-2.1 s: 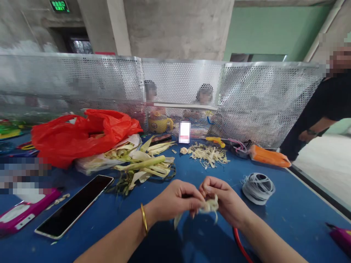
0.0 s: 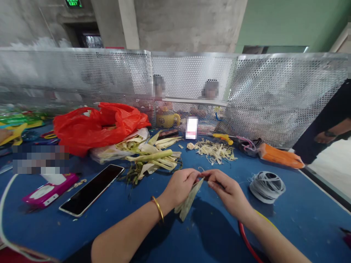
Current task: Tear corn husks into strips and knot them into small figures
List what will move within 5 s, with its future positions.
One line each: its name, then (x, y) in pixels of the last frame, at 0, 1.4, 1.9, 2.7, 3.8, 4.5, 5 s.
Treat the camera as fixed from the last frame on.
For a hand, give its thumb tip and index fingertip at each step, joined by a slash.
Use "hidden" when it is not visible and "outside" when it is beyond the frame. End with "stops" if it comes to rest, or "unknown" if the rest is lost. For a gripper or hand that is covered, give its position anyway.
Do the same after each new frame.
bundle of corn husk strips: (190, 197) (191, 212) (190, 227) (193, 222) (192, 218) (184, 212) (189, 209)
left hand: (199, 175)/(204, 180) (203, 177)/(199, 187) (208, 199)/(203, 198) (209, 191)/(204, 191) (205, 193)/(201, 190) (197, 183)/(201, 182) (201, 183)/(202, 185)
right hand: (209, 182)/(212, 190) (204, 188)/(209, 196) (205, 196)/(207, 200) (206, 195)/(203, 195) (206, 189)/(200, 184) (204, 188)/(200, 185) (202, 186)/(200, 190)

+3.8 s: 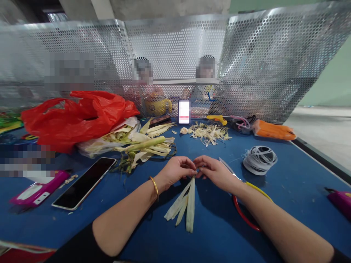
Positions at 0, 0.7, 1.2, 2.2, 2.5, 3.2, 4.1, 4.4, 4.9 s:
bundle of corn husk strips: (187, 197) (180, 192) (184, 190) (184, 185) (185, 186) (184, 191) (186, 198) (187, 195) (186, 195)
left hand: (199, 173)/(195, 171) (191, 165)/(195, 164) (195, 164)/(196, 166) (188, 161)/(186, 167) (191, 158)/(188, 164) (195, 158)/(190, 164) (203, 171)/(198, 173) (201, 166)/(196, 169) (200, 164)/(195, 166)
right hand: (199, 169)/(194, 165) (198, 169)/(193, 166) (195, 167)/(194, 171) (200, 158)/(203, 166) (198, 159)/(201, 167) (196, 162)/(202, 171) (198, 161)/(196, 163) (201, 166)/(195, 166) (197, 167)/(196, 171)

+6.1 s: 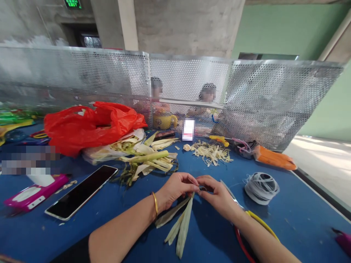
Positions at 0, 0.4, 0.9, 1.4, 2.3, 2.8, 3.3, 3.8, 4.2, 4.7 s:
bundle of corn husk strips: (184, 216) (183, 216) (177, 211) (183, 211) (182, 210) (182, 209) (181, 210) (185, 213) (185, 214) (184, 201)
left hand: (201, 189)/(197, 187) (200, 189)/(197, 186) (192, 183)/(197, 183) (197, 183)/(198, 185) (191, 180)/(189, 186) (196, 179)/(192, 182) (194, 178)/(192, 183) (196, 181)/(194, 186) (200, 181)/(195, 183) (201, 184)/(200, 185)
right hand: (197, 191)/(193, 187) (197, 190)/(196, 193) (199, 190)/(197, 195) (198, 187)/(195, 189) (201, 183)/(201, 191) (200, 183)/(200, 191) (202, 183)/(206, 193) (199, 183)/(201, 190) (199, 183)/(200, 190) (210, 177)/(209, 181)

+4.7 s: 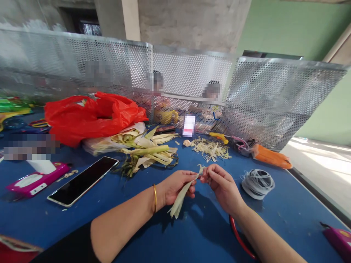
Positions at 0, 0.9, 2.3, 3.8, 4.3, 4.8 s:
bundle of corn husk strips: (183, 192) (182, 188) (176, 179) (193, 157) (182, 189) (196, 175)
scissors with red and yellow handles: (237, 213) (237, 213) (207, 207) (225, 201) (221, 194) (221, 194)
left hand: (201, 177)/(199, 179) (200, 172)/(192, 174) (191, 166)/(191, 167) (204, 137)/(202, 145) (202, 171)/(204, 173) (185, 158)/(207, 172)
right hand: (209, 171)/(209, 174) (196, 188)/(199, 195) (227, 201)/(202, 213) (233, 212)/(223, 195) (203, 172)/(197, 168) (208, 169)/(209, 177)

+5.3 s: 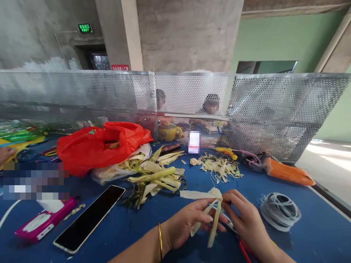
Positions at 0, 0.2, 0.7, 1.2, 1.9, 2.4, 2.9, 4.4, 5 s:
bundle of corn husk strips: (211, 202) (209, 204) (198, 200) (204, 200) (207, 214) (213, 213) (211, 217) (200, 205) (202, 208)
left hand: (214, 222)/(226, 205) (214, 212)/(222, 204) (207, 196)/(209, 191) (206, 198)/(207, 188) (221, 223)/(221, 230) (215, 211)/(220, 218) (215, 213)/(223, 230) (202, 199)/(204, 198) (210, 205)/(209, 205)
right hand: (224, 201)/(221, 207) (223, 205)/(217, 207) (218, 211)/(216, 213) (212, 212)/(211, 225) (216, 207)/(215, 215) (223, 204)/(223, 206) (223, 209)/(224, 215) (214, 223)/(216, 238) (222, 210)/(220, 212)

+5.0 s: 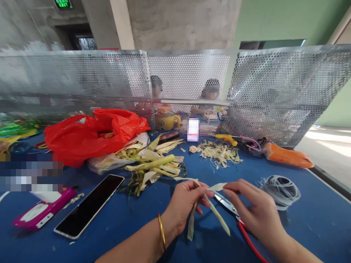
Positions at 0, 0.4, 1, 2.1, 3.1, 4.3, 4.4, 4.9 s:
bundle of corn husk strips: (202, 193) (222, 223) (203, 196) (207, 196) (203, 191) (215, 198) (215, 200) (211, 197)
left hand: (210, 189)/(209, 190) (230, 238)/(235, 249) (207, 187)/(214, 194) (205, 181)/(212, 189) (204, 184)/(202, 179) (223, 205)/(218, 201) (222, 203)/(213, 196) (212, 193)/(208, 193)
right hand: (223, 193)/(221, 196) (212, 202)/(213, 208) (221, 205)/(214, 200) (221, 205)/(216, 207) (214, 199)/(211, 200) (216, 193)/(222, 203) (215, 192)/(221, 201) (221, 203)/(213, 203)

